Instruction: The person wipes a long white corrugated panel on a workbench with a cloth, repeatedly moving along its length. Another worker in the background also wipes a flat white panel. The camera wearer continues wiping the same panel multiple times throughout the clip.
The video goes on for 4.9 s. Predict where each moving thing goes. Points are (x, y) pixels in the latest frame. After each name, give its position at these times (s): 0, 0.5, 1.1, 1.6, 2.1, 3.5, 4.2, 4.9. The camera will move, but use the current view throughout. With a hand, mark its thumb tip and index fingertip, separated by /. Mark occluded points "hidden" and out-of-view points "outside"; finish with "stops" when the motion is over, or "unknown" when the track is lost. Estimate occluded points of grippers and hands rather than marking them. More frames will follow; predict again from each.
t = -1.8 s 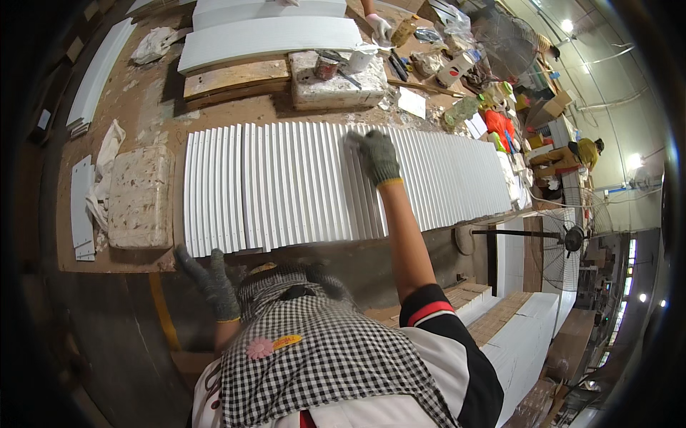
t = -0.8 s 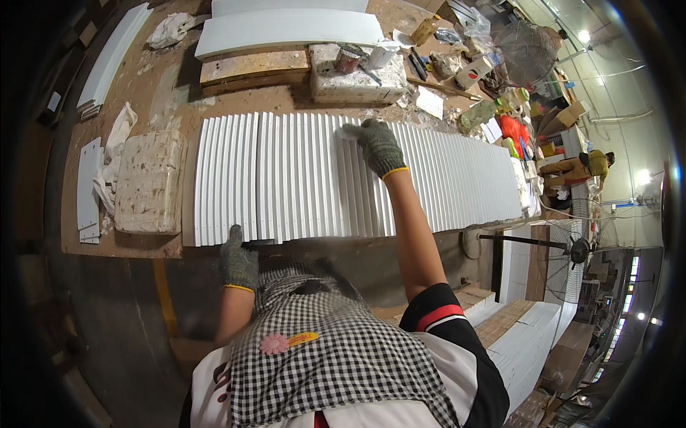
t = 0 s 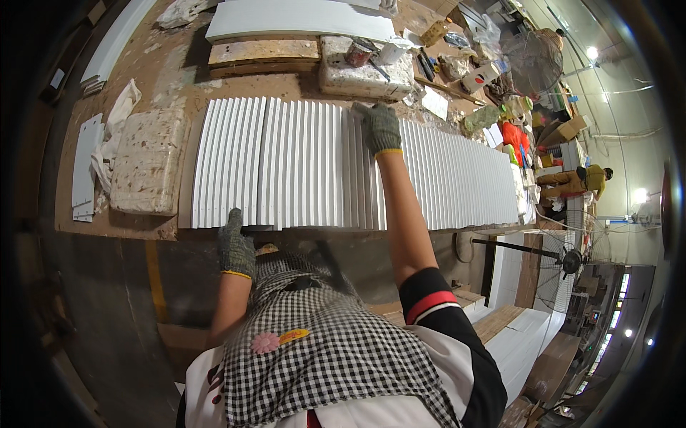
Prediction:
small white wiping pad: (359, 109) (370, 228) (365, 118) (363, 215) (350, 206) (341, 180) (341, 219) (349, 216)
right hand: (363, 113)/(356, 108) (388, 234)/(369, 221) (370, 123)/(363, 117) (374, 229)/(367, 211) (370, 217)/(353, 204) (362, 189)/(339, 176) (365, 228)/(344, 213) (365, 224)/(350, 209)

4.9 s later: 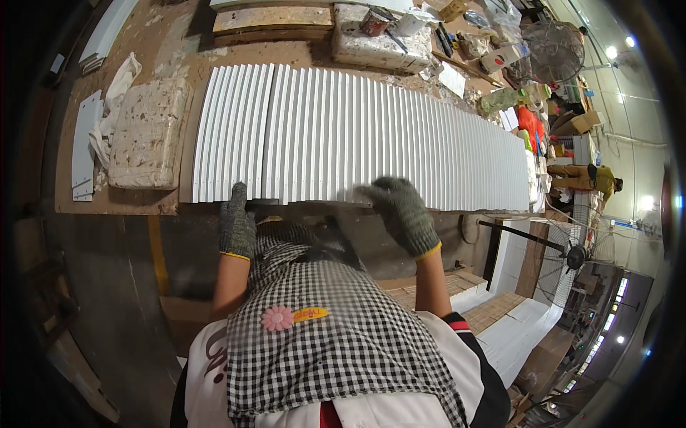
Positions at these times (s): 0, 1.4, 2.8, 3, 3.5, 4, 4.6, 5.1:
small white wiping pad: (359, 192) (348, 192) (350, 139) (351, 81) (335, 157) (327, 61) (326, 116) (283, 111)
left hand: (238, 186)/(247, 197) (238, 185)/(246, 194) (207, 191)/(224, 189) (204, 190)/(223, 187) (199, 190)/(221, 183) (198, 189)/(217, 179) (272, 168)/(248, 127) (283, 131)/(269, 114)
right hand: (376, 201)/(361, 185) (374, 209)/(358, 190) (362, 147)/(349, 137) (359, 85)/(349, 79) (357, 167)/(333, 155) (339, 68)/(325, 58) (318, 144)/(320, 103) (363, 43)/(361, 38)

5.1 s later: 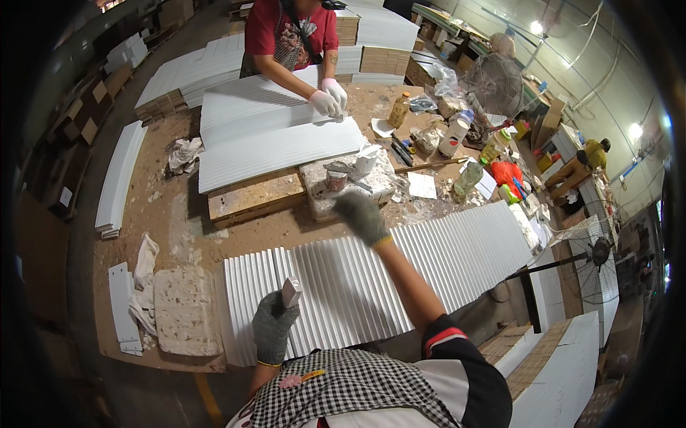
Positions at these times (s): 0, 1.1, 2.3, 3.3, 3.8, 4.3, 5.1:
small white wiping pad: (290, 291) (330, 206) (329, 226) (329, 247) (280, 293) (264, 314) (324, 315)
flat metal putty spatula: (372, 152) (357, 187) (362, 225) (363, 236) (382, 157) (376, 152) (376, 152)
left hand: (295, 308)/(281, 294) (332, 217)/(321, 204) (327, 237)/(317, 225) (326, 264)/(313, 245) (283, 310)/(265, 294) (268, 328)/(250, 317) (239, 360)/(236, 344)
right hand: (332, 209)/(329, 204) (379, 198)/(383, 192) (383, 237)/(385, 233) (383, 247)/(381, 244) (391, 161)/(390, 161) (394, 145)/(398, 140) (321, 326)/(317, 310)

